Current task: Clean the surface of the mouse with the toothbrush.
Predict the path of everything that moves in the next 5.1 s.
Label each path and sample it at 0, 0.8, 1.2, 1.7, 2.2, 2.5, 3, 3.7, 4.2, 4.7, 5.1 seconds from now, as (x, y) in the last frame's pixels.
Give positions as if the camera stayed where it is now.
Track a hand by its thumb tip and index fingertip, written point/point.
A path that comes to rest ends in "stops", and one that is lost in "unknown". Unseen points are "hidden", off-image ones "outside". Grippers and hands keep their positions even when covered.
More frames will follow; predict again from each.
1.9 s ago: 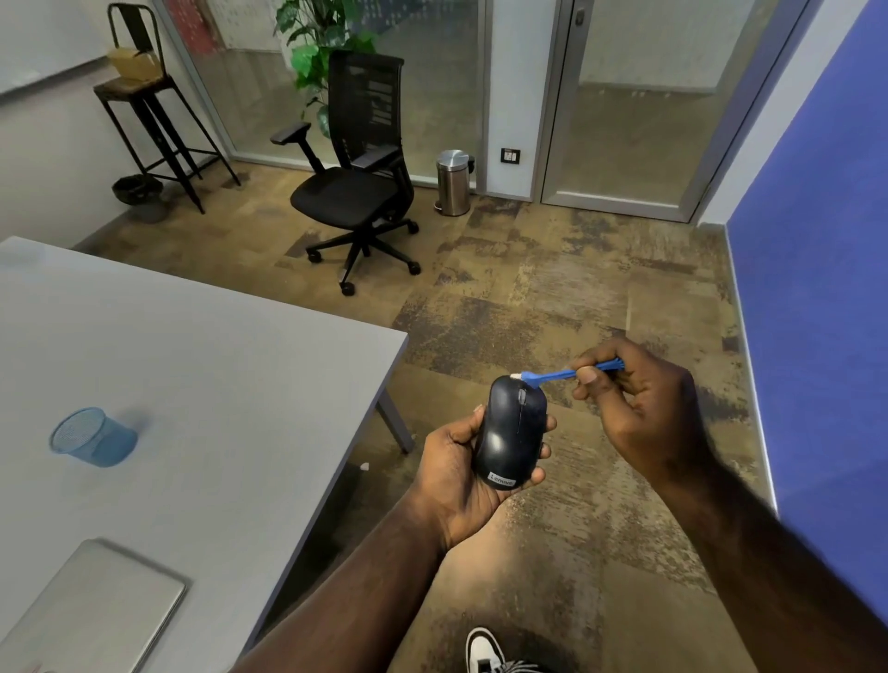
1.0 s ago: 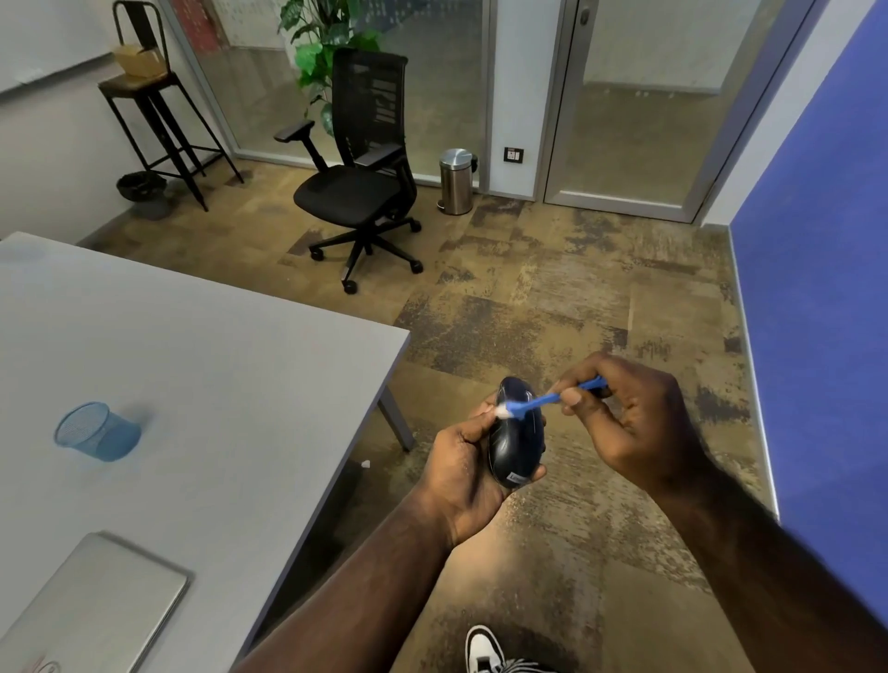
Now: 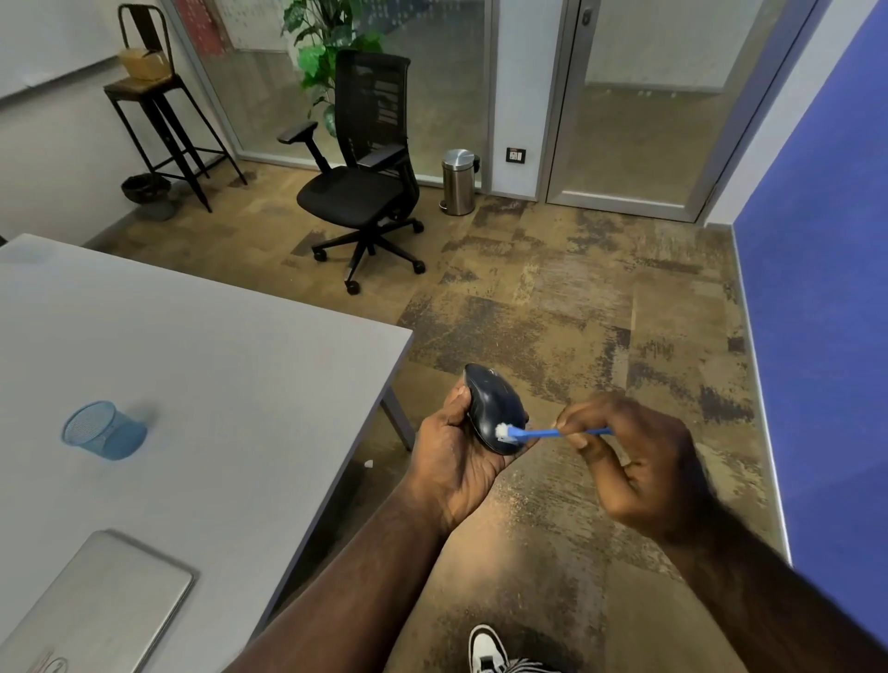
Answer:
black computer mouse: (495, 408) (473, 405) (467, 408) (472, 411) (471, 413) (472, 414) (480, 421) (491, 426) (500, 429) stops
blue toothbrush with white bristles: (547, 433) (537, 425) (526, 437) (540, 398) (539, 410) (536, 433) (560, 368) (544, 374) (548, 375) (543, 376) (534, 396)
left hand: (472, 386)/(502, 382) (465, 374)/(483, 358) (459, 383)/(505, 382) (465, 386)/(512, 387) (463, 389)/(516, 394) (464, 390)/(517, 395) (467, 391)/(506, 375) (474, 385)/(502, 363) (482, 389)/(510, 367) (490, 389)/(512, 368) (490, 391)/(511, 367)
right hand: (575, 426)/(567, 425) (568, 419)/(558, 417) (556, 426)/(548, 424) (574, 390)/(563, 387) (571, 397)/(562, 397) (562, 417)/(552, 418) (590, 366)/(579, 358) (570, 365)/(553, 359) (566, 361)/(554, 361) (559, 362)/(550, 363) (550, 375)/(538, 373)

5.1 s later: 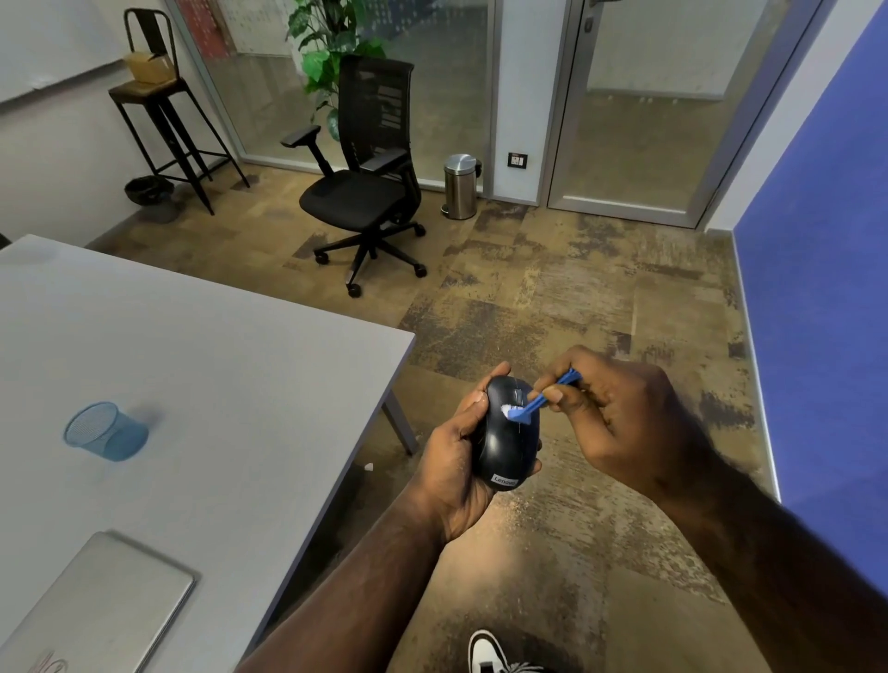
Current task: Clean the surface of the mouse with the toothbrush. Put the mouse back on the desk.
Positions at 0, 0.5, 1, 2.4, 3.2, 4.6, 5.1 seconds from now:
black computer mouse: (506, 434) (506, 435) (501, 429) (362, 439) (119, 509) (211, 481) (215, 482)
blue toothbrush with white bristles: (540, 400) (540, 374) (525, 446) (434, 350) (180, 437) (225, 455) (226, 455)
left hand: (495, 394)/(516, 371) (500, 397)/(536, 405) (482, 391)/(530, 404) (360, 415)/(378, 409) (109, 509)/(122, 491) (207, 486)/(206, 483) (210, 485)/(209, 487)
right hand: (556, 378)/(544, 377) (564, 363)/(545, 361) (536, 426)/(524, 425) (456, 364)/(452, 355) (183, 454)/(169, 458) (233, 461)/(234, 470) (232, 461)/(237, 469)

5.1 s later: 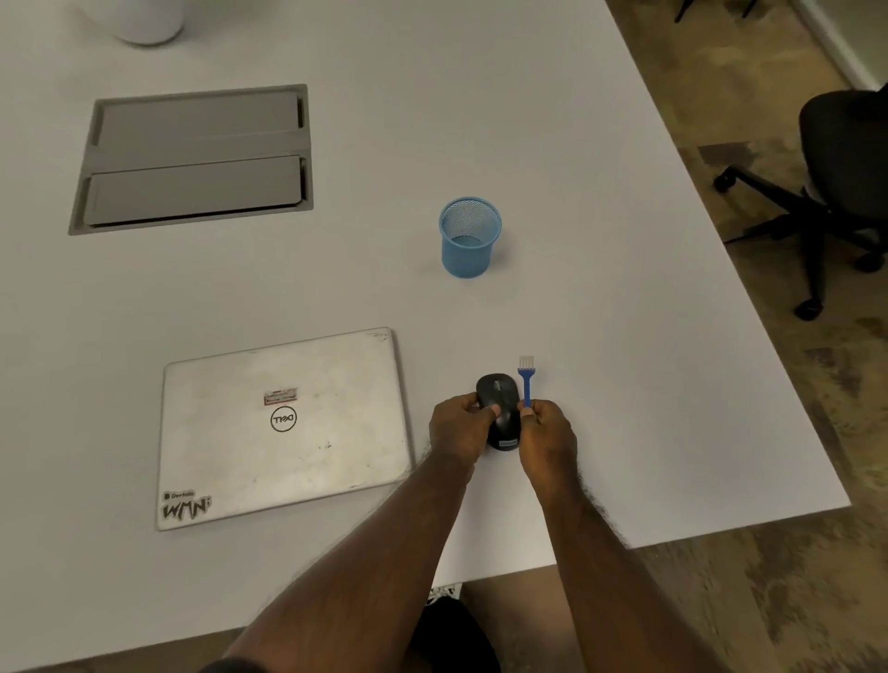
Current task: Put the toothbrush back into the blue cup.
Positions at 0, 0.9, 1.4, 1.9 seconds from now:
blue toothbrush with white bristles: (527, 387) (499, 266) (480, 223) (462, 239)
left hand: (495, 409)/(488, 399) (340, 386)/(329, 348) (332, 401)/(321, 366) (327, 390)/(307, 362)
right hand: (529, 405)/(521, 410) (518, 265)/(517, 260) (500, 221)/(492, 214) (481, 222)/(487, 206)

